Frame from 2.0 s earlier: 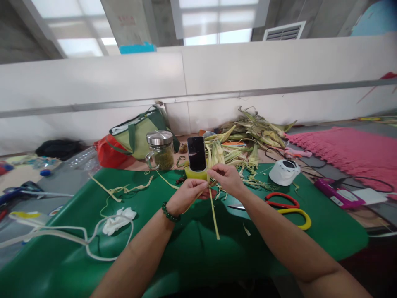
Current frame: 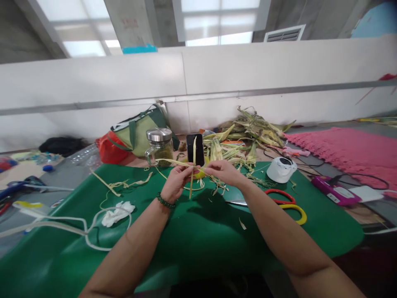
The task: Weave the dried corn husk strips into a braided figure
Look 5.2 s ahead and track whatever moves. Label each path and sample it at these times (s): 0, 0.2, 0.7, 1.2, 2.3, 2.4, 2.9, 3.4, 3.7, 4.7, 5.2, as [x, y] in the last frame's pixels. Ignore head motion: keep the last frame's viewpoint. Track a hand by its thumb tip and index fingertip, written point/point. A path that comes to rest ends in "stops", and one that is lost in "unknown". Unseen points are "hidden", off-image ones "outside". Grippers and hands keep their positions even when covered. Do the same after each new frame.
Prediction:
knotted corn husk strips: [194, 166] [196, 168] [196, 169] [200, 172] [199, 171] [198, 170] [199, 171] [199, 171] [198, 171] [203, 183] [203, 179]
left hand: [195, 167]/[195, 166] [197, 169]/[197, 167] [198, 167]/[201, 169] [206, 175]/[205, 175] [198, 168]/[203, 170] [198, 168]/[202, 169] [201, 168]/[203, 169] [203, 173]/[202, 169] [201, 172]/[202, 170] [207, 189]/[208, 192] [205, 182]/[208, 179]
right hand: [204, 170]/[205, 174] [201, 173]/[204, 178] [200, 177]/[207, 183] [202, 169]/[204, 171] [202, 179]/[203, 180] [202, 177]/[206, 180] [201, 179]/[206, 178] [200, 183]/[208, 182] [207, 177]/[202, 177] [210, 164]/[214, 171] unknown

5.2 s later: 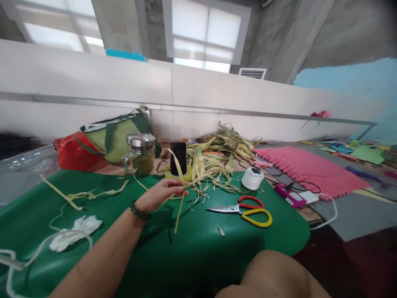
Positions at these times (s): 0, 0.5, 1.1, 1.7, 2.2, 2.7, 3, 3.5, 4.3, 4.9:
knotted corn husk strips: [185, 186] [179, 181] [184, 185] [184, 183] [185, 180] [182, 179] [180, 176] [182, 183] [181, 183] [183, 180]
left hand: [187, 189]/[190, 187] [183, 178]/[185, 184] [187, 189]/[189, 191] [188, 188]/[184, 186] [187, 183]/[183, 184] [185, 178]/[180, 181] [180, 175]/[181, 173] [184, 184]/[183, 182] [183, 184]/[182, 184] [184, 177]/[186, 184]

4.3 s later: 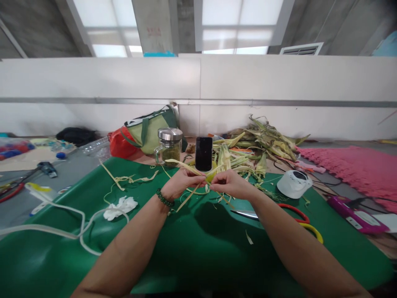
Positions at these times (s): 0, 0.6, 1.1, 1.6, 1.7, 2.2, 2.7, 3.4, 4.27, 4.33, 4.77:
left hand: [209, 179]/[207, 179] [210, 172]/[211, 179] [211, 174]/[210, 179] [210, 175]/[206, 176] [209, 176]/[206, 176] [211, 179]/[211, 177] [210, 172]/[213, 179] [213, 182]/[213, 182] [211, 179]/[210, 179] [210, 179]/[210, 177] [208, 171]/[210, 171]
right hand: [211, 187]/[214, 191] [209, 173]/[213, 178] [215, 164]/[215, 176] [215, 173]/[219, 182] [206, 187]/[202, 187] [206, 180]/[206, 184] [209, 172]/[211, 177] [210, 171]/[214, 177] [211, 170]/[215, 176] [211, 169]/[215, 176] [213, 173]/[213, 176]

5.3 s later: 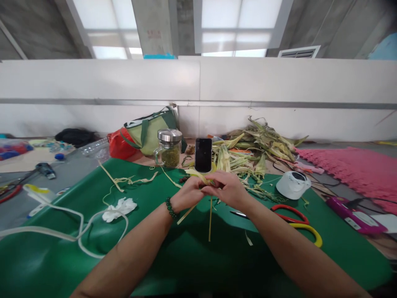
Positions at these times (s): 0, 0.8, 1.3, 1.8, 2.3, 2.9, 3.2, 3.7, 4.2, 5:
knotted corn husk strips: [207, 182] [204, 177] [200, 170] [201, 172] [209, 174] stops
left hand: [216, 192]/[215, 195] [209, 177]/[209, 180] [198, 172]/[203, 167] [200, 173]/[205, 169] [210, 174]/[213, 170] [216, 174]/[218, 174] [217, 179]/[217, 173] [217, 179]/[216, 173] [215, 176]/[215, 174] [213, 175]/[213, 172]
right hand: [205, 185]/[205, 180] [210, 183]/[206, 183] [212, 173]/[210, 171] [207, 185]/[208, 176] [212, 174]/[212, 181] [211, 175]/[213, 180] [213, 176]/[214, 181] [213, 176]/[215, 179] [212, 176]/[217, 181] [213, 176]/[217, 182]

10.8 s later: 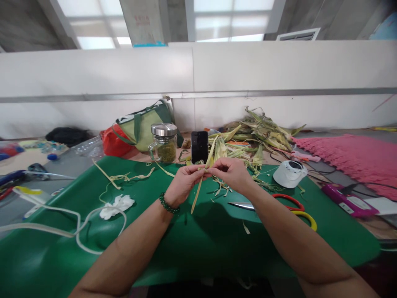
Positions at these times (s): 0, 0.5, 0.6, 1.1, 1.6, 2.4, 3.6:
left hand: [209, 170]/[210, 166] [210, 171]/[210, 167] [210, 171]/[210, 167] [207, 170]/[208, 167] [214, 176]/[214, 174] [214, 176]/[214, 174] [209, 170]/[211, 167]
right hand: [209, 169]/[213, 174] [209, 169]/[213, 173] [209, 169]/[214, 174] [210, 169]/[213, 173] [212, 164]/[215, 168] [212, 167]/[207, 162] [209, 166]/[208, 169]

